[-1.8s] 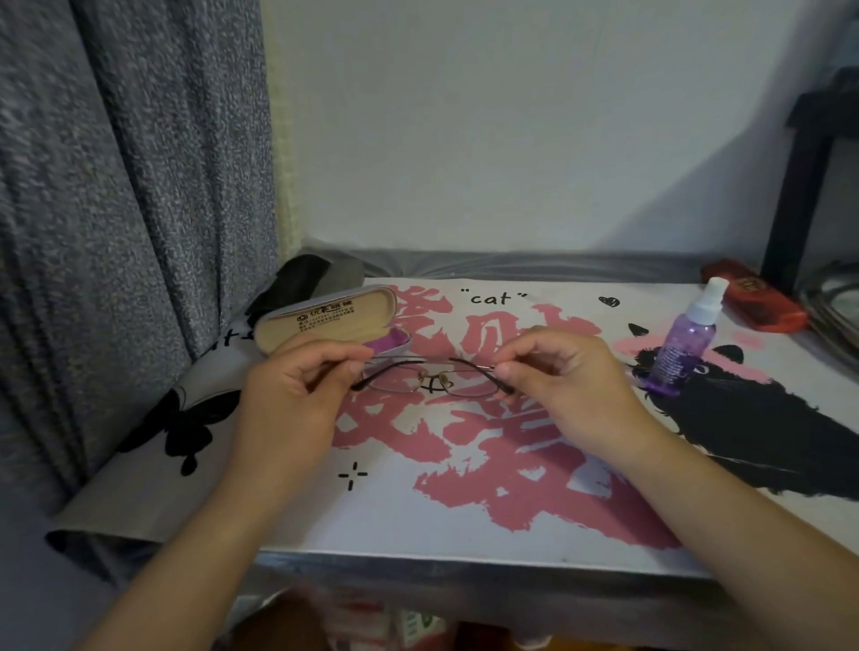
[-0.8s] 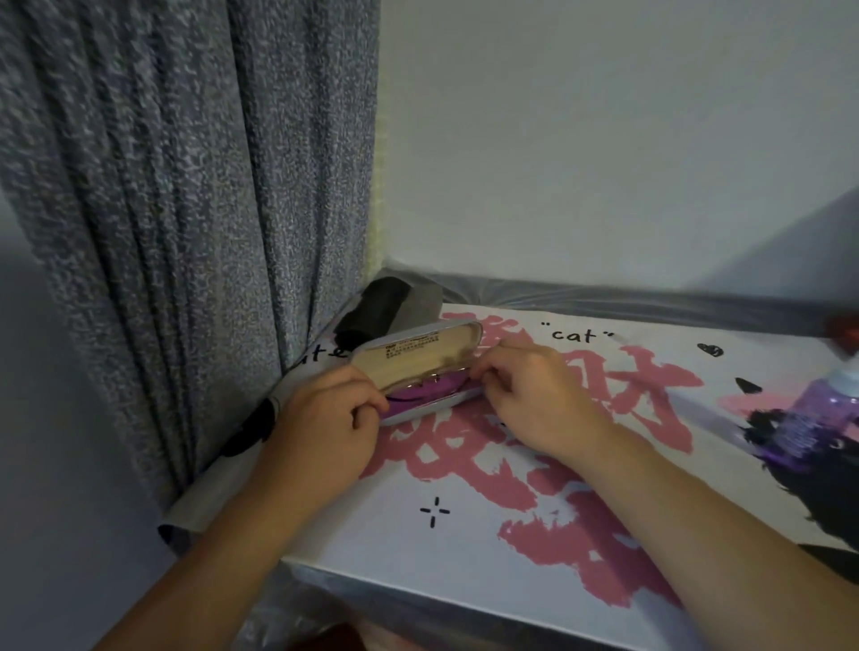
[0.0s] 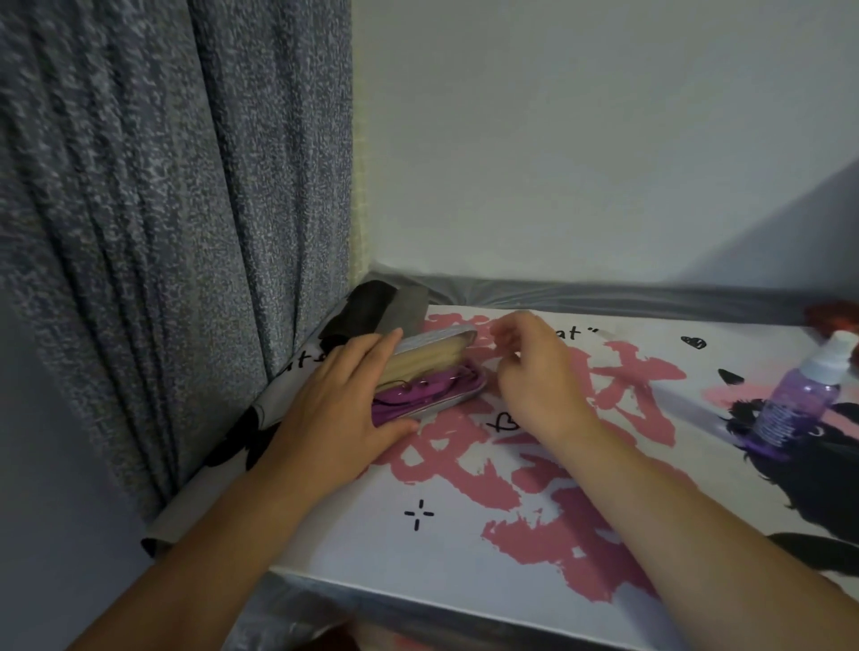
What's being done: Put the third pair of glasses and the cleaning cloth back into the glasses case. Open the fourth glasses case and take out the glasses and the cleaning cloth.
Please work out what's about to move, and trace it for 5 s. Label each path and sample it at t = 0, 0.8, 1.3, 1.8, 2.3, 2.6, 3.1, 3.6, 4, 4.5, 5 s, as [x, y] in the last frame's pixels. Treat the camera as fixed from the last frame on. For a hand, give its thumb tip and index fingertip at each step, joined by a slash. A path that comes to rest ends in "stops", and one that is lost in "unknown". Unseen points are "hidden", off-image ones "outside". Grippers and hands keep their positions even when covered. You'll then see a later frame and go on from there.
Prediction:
light gray rounded glasses case: [424, 375] [423, 386] [432, 403] [472, 341] [436, 326] stops
purple spray bottle: [801, 400] [801, 400] [801, 400] [801, 400] [801, 400] [801, 400] [721, 366] [582, 310] [582, 310] [582, 310] [590, 306]
red glasses case: [835, 319] [835, 319] [835, 319] [835, 319] [835, 319] [835, 319] [835, 319] [835, 319] outside [621, 391] [598, 376]
left hand: [419, 425]/[398, 328] [412, 423]/[411, 359] [407, 424]/[415, 376] [374, 389]/[374, 371] [377, 392]/[379, 379] [527, 379]/[543, 387] [560, 367]/[565, 386] [538, 359]/[554, 370] [549, 354]/[563, 368] [528, 320]/[542, 327] [559, 430]/[568, 385]
right hand: [510, 358]/[490, 333] [495, 320]/[478, 339] [456, 427]/[443, 357] [443, 387]/[477, 327] [447, 370]/[455, 327] [625, 450]/[606, 449] [687, 388]/[704, 365] [675, 314]/[696, 297] outside [625, 447]/[607, 389] [571, 318]/[590, 319]

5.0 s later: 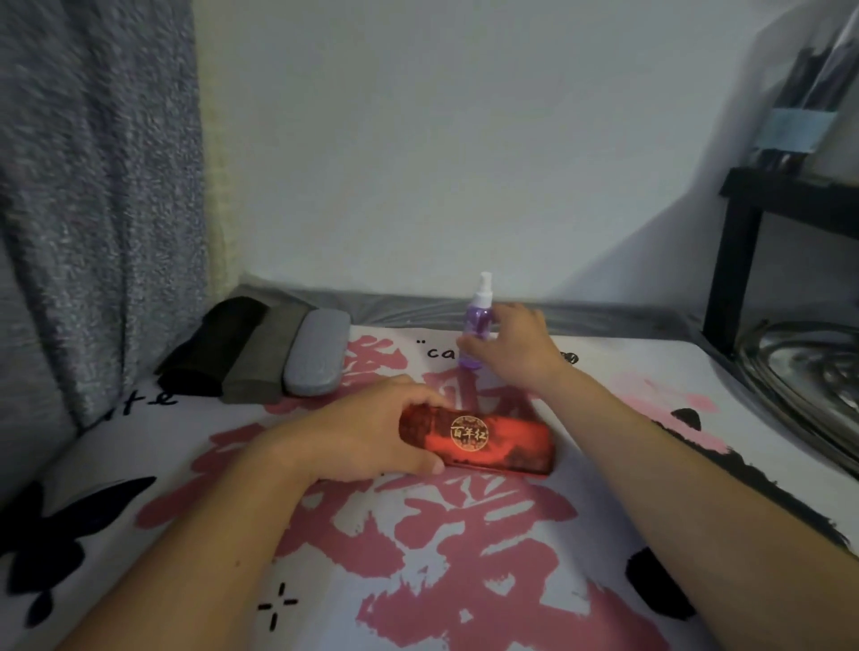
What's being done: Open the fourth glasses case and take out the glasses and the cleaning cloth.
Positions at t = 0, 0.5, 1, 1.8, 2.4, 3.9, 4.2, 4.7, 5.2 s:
purple spray bottle: [476, 326] [534, 324] [545, 318] stops
red glasses case: [474, 438] [483, 431] [468, 417] [470, 415] [463, 388] [312, 423] [255, 418] [258, 426] [258, 426]
reddish-brown framed glasses: hidden hidden hidden [468, 412] [468, 412] [450, 410] [427, 445] [457, 380] [503, 375]
left hand: [447, 464]/[456, 413] [460, 456]/[463, 406] [450, 441]/[457, 385] [441, 442]/[452, 360] [437, 425]/[411, 324] [273, 480]/[278, 364] [218, 468]/[215, 352] [410, 420]/[416, 391] [381, 393]/[426, 357]
right hand: [459, 338]/[478, 338] [536, 307]/[561, 290] [470, 443]/[453, 377] [474, 403]/[450, 389] [530, 338]/[527, 349] [494, 380]/[485, 377] [476, 406]/[462, 407] [499, 363]/[489, 358] [563, 346]/[550, 322]

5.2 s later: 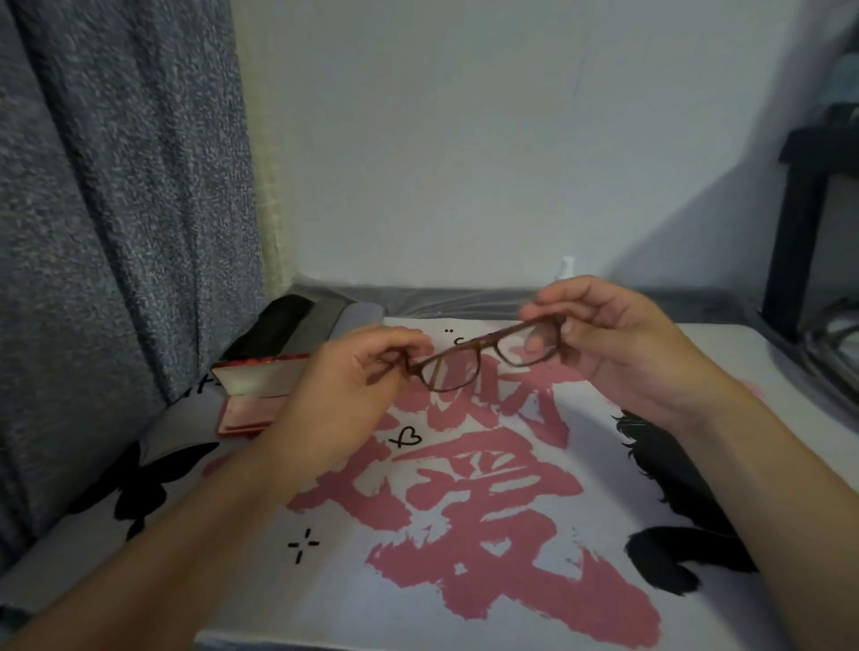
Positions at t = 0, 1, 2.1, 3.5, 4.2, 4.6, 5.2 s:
red glasses case: [266, 393] [266, 393] [267, 396] [288, 397] stops
reddish-brown framed glasses: [486, 353] [488, 420] [451, 431] stops
pink cleaning cloth: [255, 411] [255, 411] [241, 416] [210, 467] [512, 629] outside outside
left hand: [394, 375]/[431, 341] [408, 406]/[442, 370] [214, 408]/[240, 401] [230, 395]/[238, 388] [502, 432]/[502, 477] [516, 453]/[504, 490] [521, 462]/[528, 473]
right hand: [559, 328]/[544, 304] [549, 388]/[538, 351] [343, 374]/[338, 383] [322, 358]/[310, 392] [541, 403]/[539, 455] [516, 494]/[506, 494] [511, 477]/[500, 500]

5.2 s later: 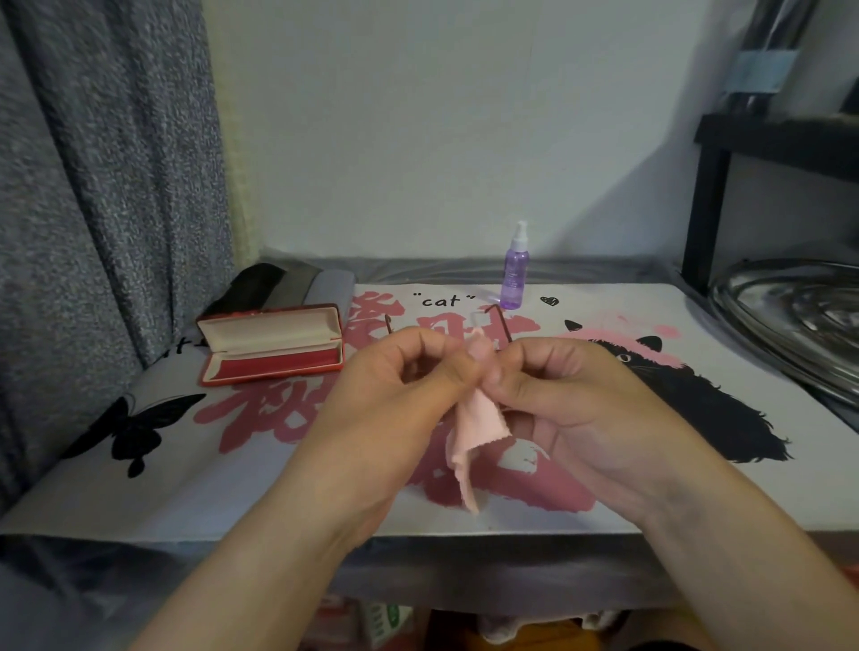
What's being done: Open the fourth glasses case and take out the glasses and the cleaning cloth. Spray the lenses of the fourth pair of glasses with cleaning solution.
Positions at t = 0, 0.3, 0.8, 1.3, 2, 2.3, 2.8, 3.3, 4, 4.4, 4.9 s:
reddish-brown framed glasses: [499, 323] [499, 323] [499, 323] [499, 323] [499, 323] [499, 323] [499, 323] [499, 323] [446, 298] [459, 268] [433, 295]
pink cleaning cloth: [476, 427] [514, 416] [578, 408] [631, 402] [684, 396] [657, 398] [737, 260] [611, 363] [575, 292] stops
left hand: [488, 345]/[493, 366] [495, 352]/[505, 365] [530, 376]/[524, 359] [607, 384]/[576, 335] [582, 361]/[582, 347] [544, 372]/[570, 375] [635, 261]/[650, 264] [392, 354]/[405, 365] [376, 354]/[383, 352] [399, 273]/[407, 280] [390, 272]/[401, 263]
right hand: [480, 371]/[472, 393] [503, 380]/[482, 394] [538, 348]/[523, 375] [543, 362]/[549, 375] [588, 352]/[595, 365] [589, 354]/[588, 372] [759, 238]/[746, 255] [584, 335]/[580, 357] [436, 265]/[447, 292] [508, 220]/[497, 233] [553, 245]/[547, 245]

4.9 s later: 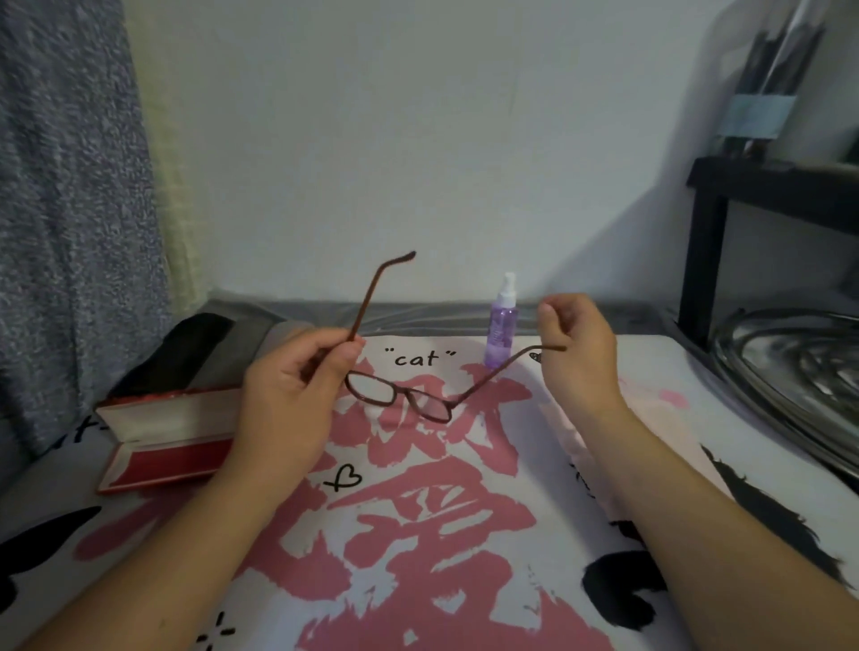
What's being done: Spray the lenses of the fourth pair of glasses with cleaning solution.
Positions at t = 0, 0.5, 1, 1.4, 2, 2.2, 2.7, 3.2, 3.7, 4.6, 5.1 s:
purple spray bottle: [502, 326] [516, 317] [423, 419] [426, 413] [444, 401] [450, 415] [459, 423] [480, 395] [491, 388] [427, 409] [492, 368]
reddish-brown framed glasses: [403, 395] [403, 399] [373, 325] [376, 331] [397, 329] [418, 342] [418, 335] [410, 333] [398, 327] [391, 323] [403, 331]
left hand: [352, 345]/[364, 336] [356, 361]/[370, 343] [322, 335]/[325, 318] [333, 342]/[337, 325] [351, 348]/[361, 337] [364, 360]/[380, 354] [360, 356]/[375, 354] [361, 351]/[364, 344] [344, 343]/[353, 331] [342, 361]/[344, 346] [349, 367]/[359, 350]
right hand: [547, 303]/[539, 301] [530, 271]/[538, 260] [440, 356]/[423, 363] [424, 353]/[396, 371] [465, 307]/[444, 407] [452, 315]/[445, 420] [426, 327]/[435, 429] [484, 298]/[470, 397] [495, 294]/[478, 388] [449, 324]/[447, 412] [526, 266]/[491, 351]

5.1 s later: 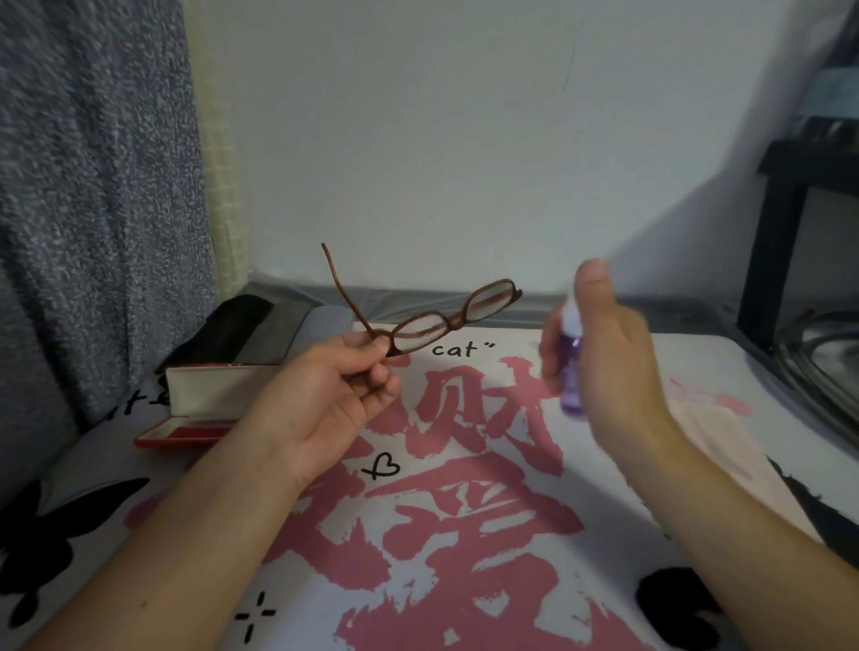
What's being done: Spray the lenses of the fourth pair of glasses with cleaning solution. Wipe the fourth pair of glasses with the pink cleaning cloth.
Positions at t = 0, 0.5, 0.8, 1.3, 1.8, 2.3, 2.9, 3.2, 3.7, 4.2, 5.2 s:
purple spray bottle: [573, 360] [727, 342] [705, 352] [668, 368] [632, 384] [623, 318] [612, 328] stops
reddish-brown framed glasses: [455, 318] [522, 433] [522, 434] [507, 412] [489, 439] [503, 463] [508, 474] [497, 464] [501, 486] [500, 503] [492, 511]
pink cleaning cloth: [732, 454] [732, 454] [732, 454] [732, 454] [732, 454] [732, 454] [516, 428] [486, 453] [464, 486] [458, 493] [470, 493]
left hand: [392, 353]/[403, 337] [446, 389]/[469, 375] [445, 382]/[472, 364] [434, 375]/[447, 358] [435, 380]/[455, 362] [453, 401]/[475, 381] [455, 402]/[471, 384] [446, 394]/[460, 368] [458, 403]/[476, 387] [462, 410]/[478, 387] [466, 410]/[485, 394]
right hand: [592, 252]/[545, 343] [704, 325]/[722, 305] [595, 329]/[592, 342] [601, 386]/[602, 388] [652, 385]/[643, 390] [633, 325]/[648, 296] [516, 367]/[512, 366] [463, 407]/[442, 418] [452, 429]/[455, 456] [458, 495]/[455, 466] [438, 488]/[435, 454]

